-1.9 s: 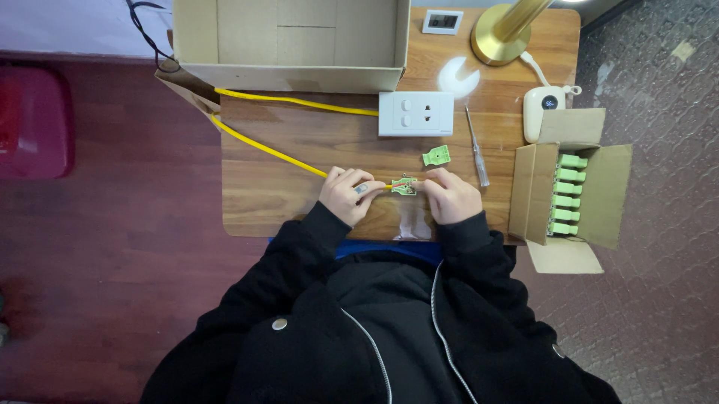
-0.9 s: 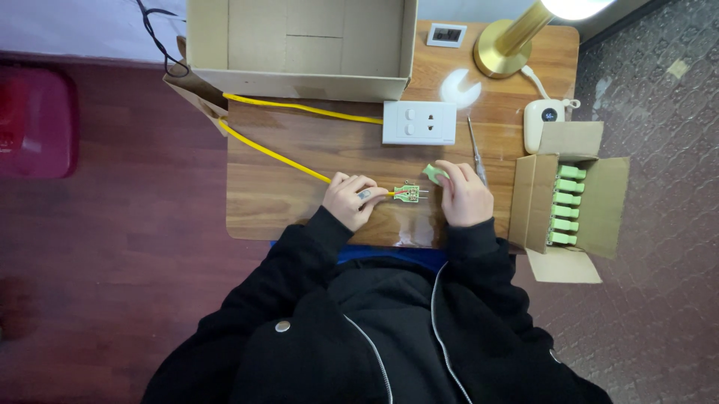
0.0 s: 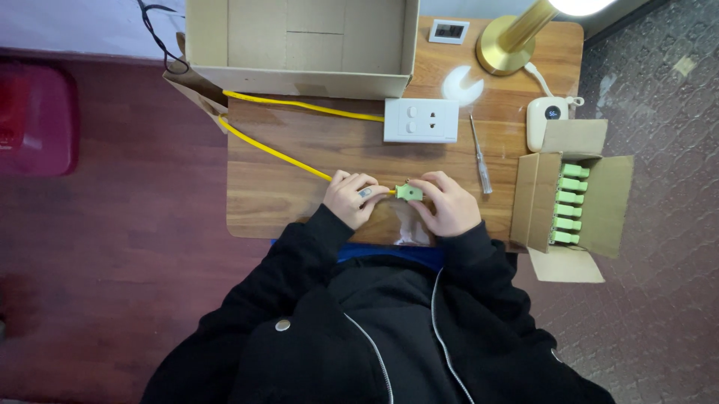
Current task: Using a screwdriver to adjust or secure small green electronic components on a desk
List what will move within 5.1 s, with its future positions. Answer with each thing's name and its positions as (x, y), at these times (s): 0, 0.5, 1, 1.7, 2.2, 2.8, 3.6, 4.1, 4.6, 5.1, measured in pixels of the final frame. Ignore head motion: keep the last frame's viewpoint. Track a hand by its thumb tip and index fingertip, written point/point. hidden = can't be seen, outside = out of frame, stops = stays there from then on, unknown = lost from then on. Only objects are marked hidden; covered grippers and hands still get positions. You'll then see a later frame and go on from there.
green two-pin plug body: (409, 194) (408, 193) (407, 193) (407, 198) (413, 198) (410, 198) (412, 198) (409, 197) (414, 199) (403, 172)
green plug cover: (410, 192) (409, 192) (408, 192) (407, 197) (414, 197) (410, 197) (413, 196) (409, 196) (414, 199) (404, 172)
yellow cable: (276, 154) (277, 153) (277, 153) (285, 160) (290, 164) (288, 163) (288, 163) (288, 164) (288, 163) (281, 172)
left hand: (387, 194)/(385, 192) (388, 193)/(385, 191) (387, 193)/(386, 191) (406, 202)/(409, 192) (408, 205)/(410, 203) (410, 182)/(402, 181) (410, 203)/(404, 194) (402, 203)/(402, 200) (405, 203)/(408, 196) (400, 182)/(397, 174)
right hand: (411, 200)/(411, 183) (409, 201)/(411, 185) (410, 201)/(409, 184) (414, 201)/(415, 198) (413, 205)/(415, 190) (410, 205)/(412, 190) (411, 205)/(413, 190) (412, 206)/(413, 191) (408, 207)/(411, 189) (418, 181)/(418, 182)

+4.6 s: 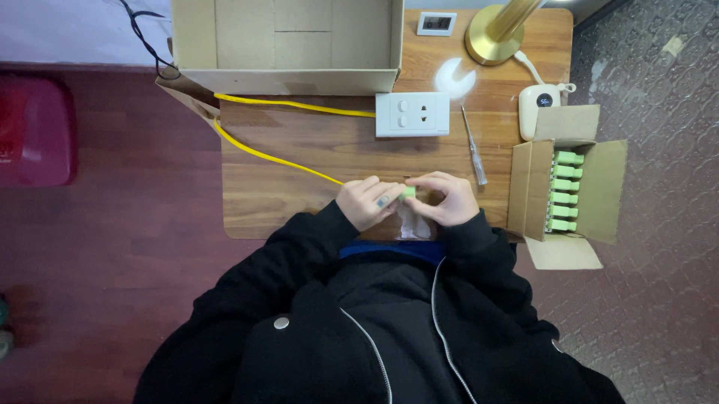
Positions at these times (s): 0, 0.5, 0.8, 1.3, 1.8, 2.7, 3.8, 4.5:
green two-pin plug body: (408, 192) (396, 165) (397, 164) (400, 171) (391, 159) stops
green plug cover: (408, 192) (397, 165) (398, 164) (400, 171) (391, 159) stops
clear-handled screwdriver: (474, 149) (474, 149) (474, 149) (474, 149) (472, 149) (427, 187) stops
yellow cable: (280, 162) (274, 171) stops
left hand: (399, 197)/(401, 189) (394, 176)/(390, 168) (395, 176)/(391, 168) (400, 182)/(396, 174) (391, 169)/(389, 160) stops
right hand: (402, 200)/(404, 182) (411, 174)/(412, 175) (409, 177)/(411, 175) (406, 175)/(412, 176) (471, 166)/(484, 170) (434, 195)/(435, 185) (431, 195)/(429, 176) (439, 188)/(434, 182)

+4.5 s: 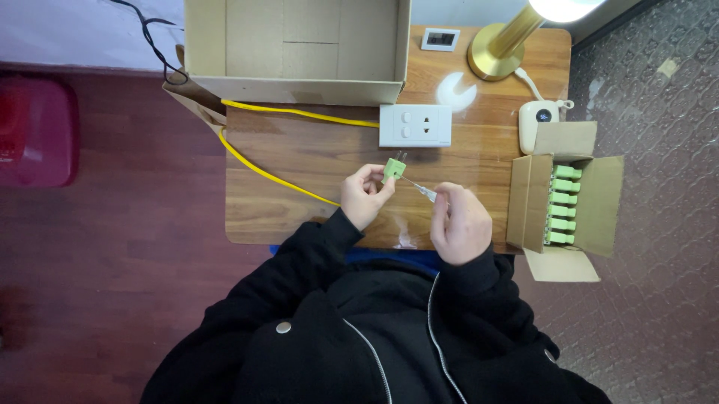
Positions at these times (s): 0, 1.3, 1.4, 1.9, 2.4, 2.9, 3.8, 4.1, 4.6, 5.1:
green two-pin plug body: (394, 168) (394, 167) (394, 167) (394, 167) (394, 167) (394, 167) (395, 168) (399, 171) (417, 156) (437, 122)
green plug cover: (394, 168) (394, 168) (394, 168) (394, 168) (394, 168) (394, 167) (395, 168) (399, 172) (417, 156) (437, 122)
clear-handled screwdriver: (428, 193) (426, 192) (426, 192) (431, 190) (429, 193) (429, 192) (490, 173) (476, 162) (476, 174) (476, 174)
yellow cable: (279, 181) (278, 179) (278, 179) (279, 180) (279, 180) (279, 180) (279, 180) (280, 180) (285, 168) (322, 130)
left hand: (393, 181)/(390, 172) (393, 181)/(389, 169) (392, 180)/(389, 169) (392, 180)/(390, 169) (392, 181)/(389, 169) (391, 180)/(388, 169) (394, 180)/(390, 169) (398, 183)/(393, 172) (405, 175)/(409, 147) (402, 168)/(415, 160)
right hand: (442, 197)/(437, 192) (428, 196)/(436, 203) (427, 195)/(440, 204) (436, 197)/(438, 197) (428, 194)/(442, 209) (429, 196)/(436, 197) (491, 180)/(498, 184) (474, 182)/(484, 178) (408, 170)/(400, 167) (432, 127)/(434, 112)

